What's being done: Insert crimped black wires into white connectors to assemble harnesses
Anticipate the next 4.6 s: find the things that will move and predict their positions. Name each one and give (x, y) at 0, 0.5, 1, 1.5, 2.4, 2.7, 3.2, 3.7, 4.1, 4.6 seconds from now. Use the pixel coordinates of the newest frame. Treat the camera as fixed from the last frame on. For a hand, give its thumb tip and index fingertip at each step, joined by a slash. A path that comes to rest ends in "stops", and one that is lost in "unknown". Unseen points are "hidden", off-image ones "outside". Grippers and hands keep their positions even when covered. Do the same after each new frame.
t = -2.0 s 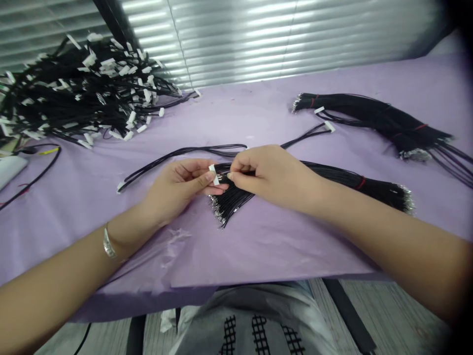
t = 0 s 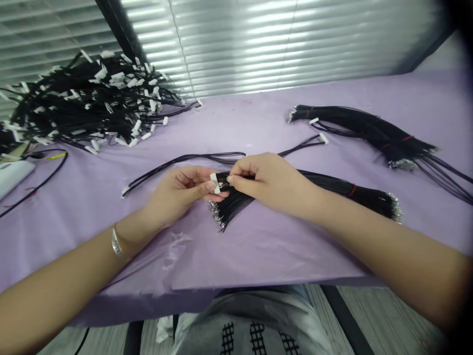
left hand: (220, 185)/(221, 179) (220, 186)/(219, 180) (216, 181)/(216, 175) (219, 185)/(220, 181) (216, 178)/(216, 176) (213, 174)/(212, 172) (215, 177)/(216, 176) stops
right hand: (231, 181)/(235, 191) (228, 181)/(232, 193) (226, 182)/(232, 189) (224, 182)/(228, 191) (226, 175)/(225, 175) (229, 205)/(230, 208) (228, 190)/(229, 193) (227, 190)/(227, 191) (220, 200)/(227, 187) (234, 181)/(232, 184)

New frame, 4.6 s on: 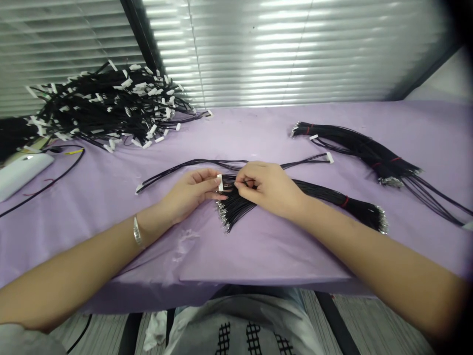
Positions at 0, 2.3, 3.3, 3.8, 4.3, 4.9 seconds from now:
black wire harness with white connectors: (281, 166) (273, 168) (300, 166) (282, 173) (277, 170) (287, 163)
left hand: (225, 182)/(227, 180) (223, 178)/(223, 177) (229, 182)/(227, 170) (227, 185)/(229, 177) (227, 186)/(229, 181) (230, 191)/(233, 185)

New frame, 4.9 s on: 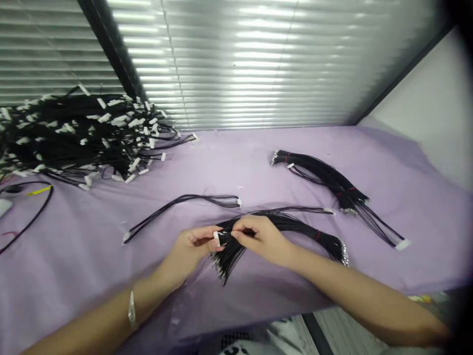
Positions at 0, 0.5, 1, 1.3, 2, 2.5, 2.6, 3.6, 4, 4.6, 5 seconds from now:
black wire harness with white connectors: (273, 210) (282, 218) (276, 222) (277, 222) (275, 225) (273, 227) (272, 226) (278, 220) (276, 221) (279, 226) (280, 226)
left hand: (225, 240)/(227, 230) (228, 245)/(231, 233) (229, 245)/(232, 231) (229, 245)/(231, 232) (231, 246)/(232, 234) (230, 250)/(235, 239) (230, 250)/(236, 240) (223, 233)/(224, 229) (223, 237)/(226, 232) (226, 245)/(230, 236) (227, 244)/(230, 237)
right hand: (237, 234)/(238, 240) (240, 237)/(243, 244) (239, 239)/(243, 246) (238, 237)/(243, 245) (236, 238)/(239, 246) (234, 242)/(233, 244) (233, 242)/(232, 244) (236, 249)/(234, 246) (237, 245)/(229, 241) (242, 240)/(245, 248) (243, 239)/(246, 247)

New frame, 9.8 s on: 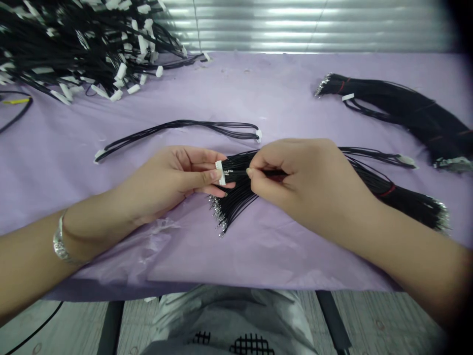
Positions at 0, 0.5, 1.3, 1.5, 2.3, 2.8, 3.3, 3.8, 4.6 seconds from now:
black wire harness with white connectors: (337, 150) (335, 152) (325, 152) (329, 149) (321, 141) (323, 144) (317, 145) (316, 143) (319, 148)
left hand: (230, 178)/(239, 170) (230, 178)/(239, 170) (232, 180)/(239, 170) (231, 179)/(237, 169) (228, 175)/(235, 166) (222, 171)/(230, 160) (222, 173)/(229, 162) (216, 167)/(224, 156) (221, 171)/(228, 162)
right hand: (256, 174)/(259, 188) (256, 177)/(256, 190) (254, 176)/(256, 192) (250, 177)/(252, 188) (243, 167)/(239, 169) (249, 169)/(246, 173) (244, 172)/(243, 177) (242, 189)/(238, 189) (247, 184)/(247, 191)

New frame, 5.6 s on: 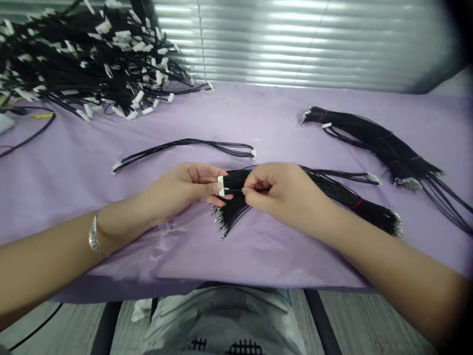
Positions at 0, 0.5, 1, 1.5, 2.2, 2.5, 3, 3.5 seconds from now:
black wire harness with white connectors: (299, 169) (298, 170) (289, 169) (279, 160) (276, 137) (325, 125) (321, 147) (346, 158)
left hand: (227, 188)/(234, 182) (227, 188)/(233, 184) (229, 184)/(231, 180) (233, 154)/(234, 153) (310, 139)/(286, 134) (254, 188)/(251, 172) (342, 221)/(314, 162) (327, 240)/(313, 172)
right hand: (251, 193)/(250, 201) (249, 194)/(248, 200) (241, 189)/(238, 196) (258, 177)/(245, 133) (297, 123)/(303, 121) (369, 71)/(361, 93) unknown

